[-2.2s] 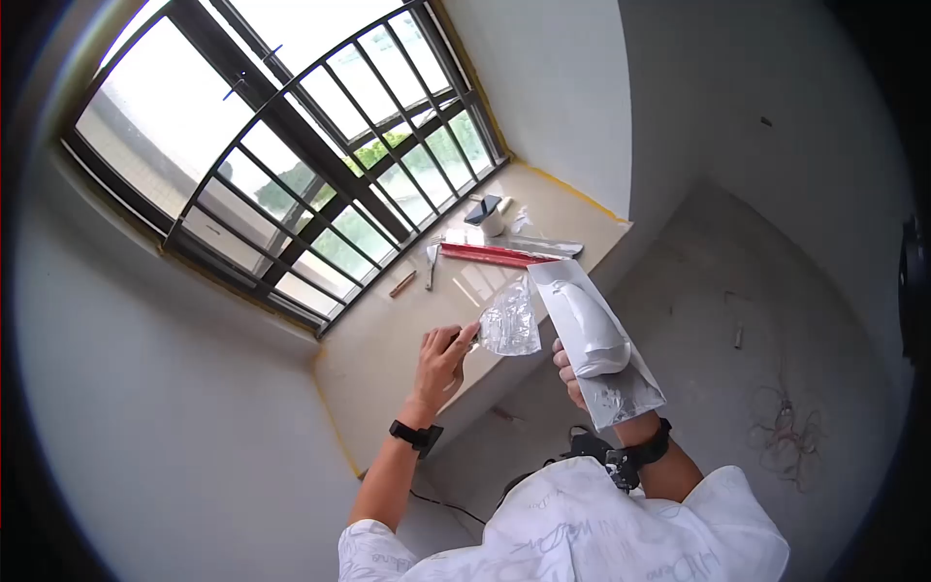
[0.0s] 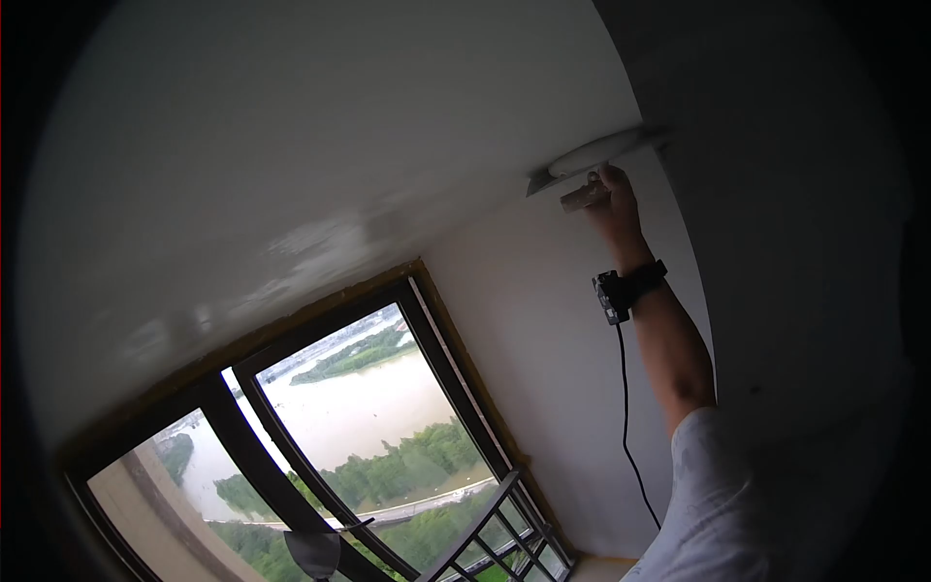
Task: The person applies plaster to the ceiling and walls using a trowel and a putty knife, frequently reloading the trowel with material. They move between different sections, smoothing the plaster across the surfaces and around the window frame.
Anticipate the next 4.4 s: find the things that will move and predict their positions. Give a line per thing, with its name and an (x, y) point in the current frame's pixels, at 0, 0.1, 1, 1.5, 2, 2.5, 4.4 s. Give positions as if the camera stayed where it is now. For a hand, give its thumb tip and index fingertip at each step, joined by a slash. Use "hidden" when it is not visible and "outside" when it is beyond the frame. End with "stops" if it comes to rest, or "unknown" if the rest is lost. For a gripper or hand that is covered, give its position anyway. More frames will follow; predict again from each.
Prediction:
rectangular plastering trowel: hidden (589, 153) hidden outside outside outside (531, 165)
black-handled putty knife: hidden (312, 559) outside outside outside outside hidden

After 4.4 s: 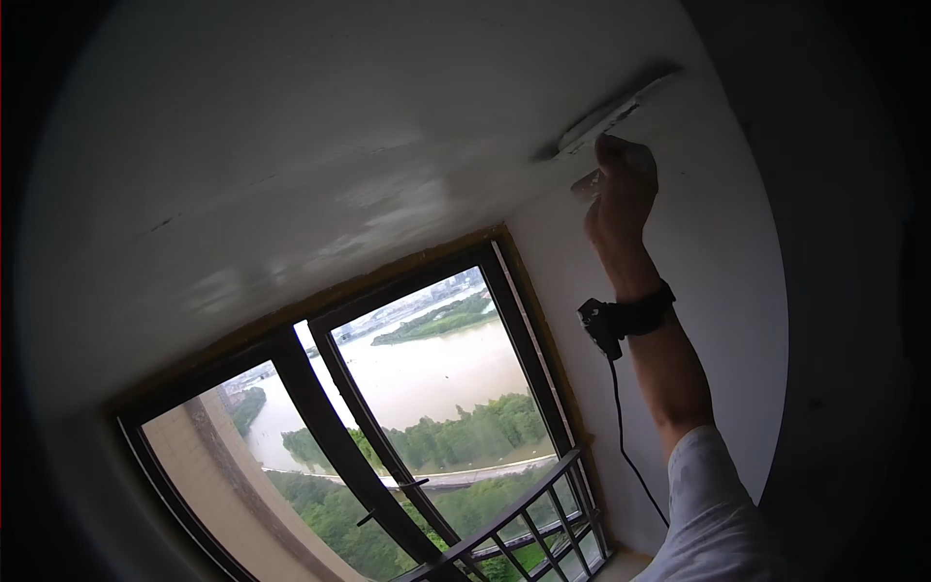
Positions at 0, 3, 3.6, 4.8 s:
rectangular plastering trowel: (608, 121) (606, 511) outside (770, 558)
black-handled putty knife: hidden (519, 572) outside (631, 542)
left hand: outside/(372, 579) outside outside (594, 558)/(599, 575)
right hand: (605, 140)/(605, 141) (590, 519)/(601, 479) (665, 580)/(656, 581) (811, 534)/(804, 541)

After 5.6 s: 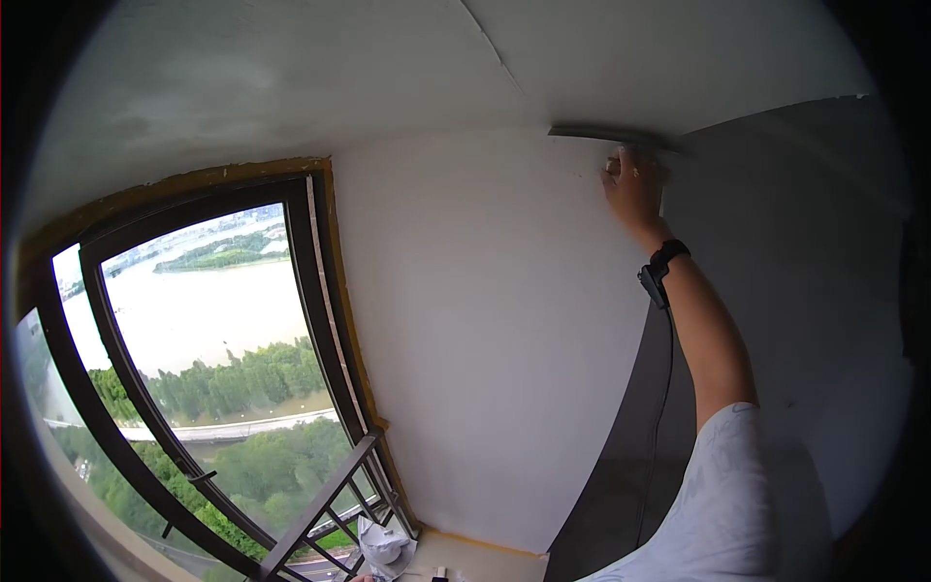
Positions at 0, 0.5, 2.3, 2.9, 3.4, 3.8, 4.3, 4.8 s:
rectangular plastering trowel: (618, 141) (638, 127) hidden hidden hidden outside outside (532, 572)
black-handled putty knife: (383, 550) (375, 556) hidden outside outside outside outside (482, 549)
right hand: (606, 175)/(617, 158) (626, 167)/(638, 158) unknown

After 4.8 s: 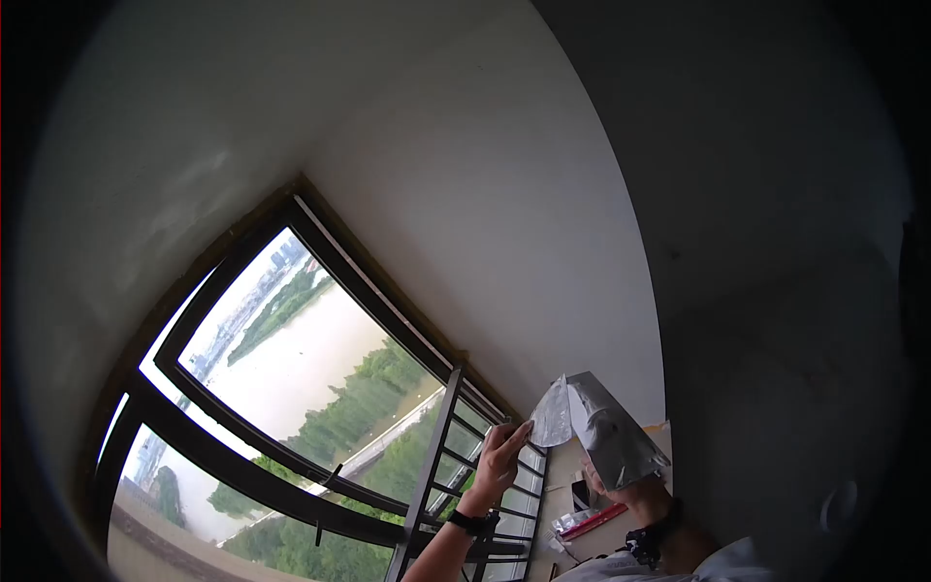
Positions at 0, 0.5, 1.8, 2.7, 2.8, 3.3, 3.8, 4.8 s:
rectangular plastering trowel: (614, 431) (615, 280) (565, 218) (548, 114) (592, 117) (618, 108) (448, 71) (511, 37)
black-handled putty knife: (550, 416) (489, 411) (440, 427) (442, 422) stops
left hand: (520, 448)/(531, 423) (481, 439)/(479, 427) (443, 445)/(439, 437) stops
right hand: (574, 457)/(583, 449) (633, 269)/(611, 269) (576, 223)/(574, 215) (559, 105)/(560, 106) (602, 112)/(606, 113) (617, 82)/(600, 72) (467, 54)/(450, 48) (535, 25)/(524, 9)

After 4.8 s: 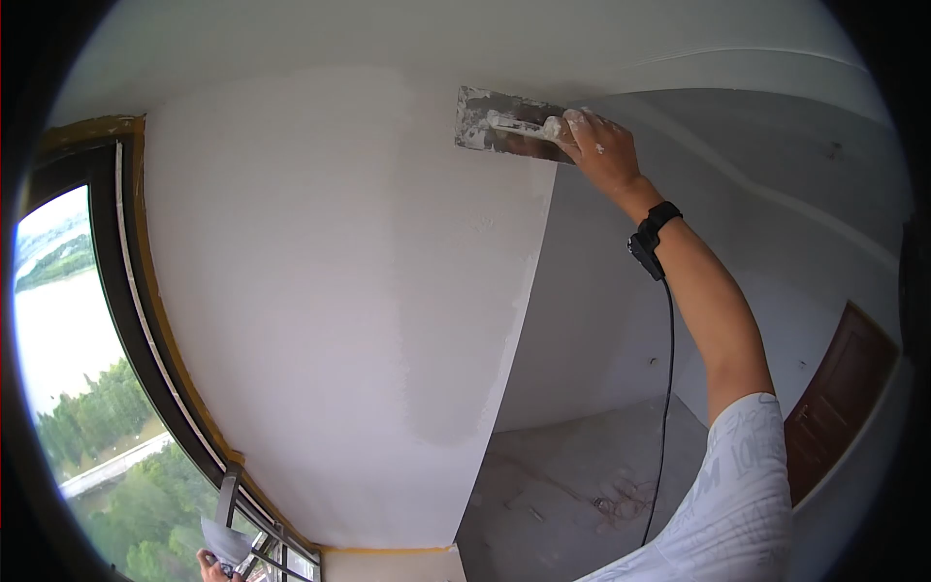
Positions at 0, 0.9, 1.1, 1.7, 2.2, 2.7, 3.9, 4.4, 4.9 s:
rectangular plastering trowel: (524, 127) (542, 127) (519, 119) (487, 354) (519, 148) (510, 121) (492, 482) outside (552, 558)
black-handled putty knife: (225, 544) (226, 544) (228, 547) (227, 549) (230, 549) (229, 548) (233, 551) outside outside
left hand: (232, 574)/(227, 568) (231, 571)/(228, 566) (234, 574)/(230, 570) (234, 579)/(227, 570) (235, 580)/(229, 572) (236, 580)/(230, 571) (236, 576)/(226, 566) outside outside
right hand: (561, 136)/(571, 113) (569, 135)/(582, 111) (547, 127)/(562, 102) (507, 363)/(505, 355) (557, 153)/(559, 137) (552, 126)/(546, 110) (510, 485)/(509, 482) outside (575, 549)/(574, 550)

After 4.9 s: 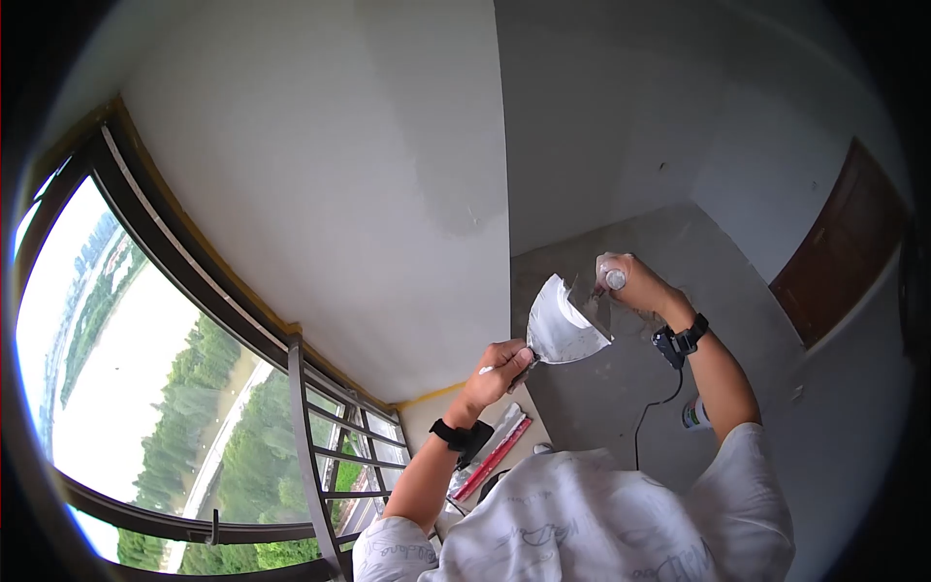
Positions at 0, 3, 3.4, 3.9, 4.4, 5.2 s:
rectangular plastering trowel: (589, 298) hidden hidden outside outside outside
black-handled putty knife: (559, 327) (386, 480) (438, 469) (391, 416) (407, 378) (436, 317)
left hand: (530, 348)/(524, 372) (391, 513)/(398, 518) (423, 499)/(437, 508) (390, 446)/(398, 446) unknown

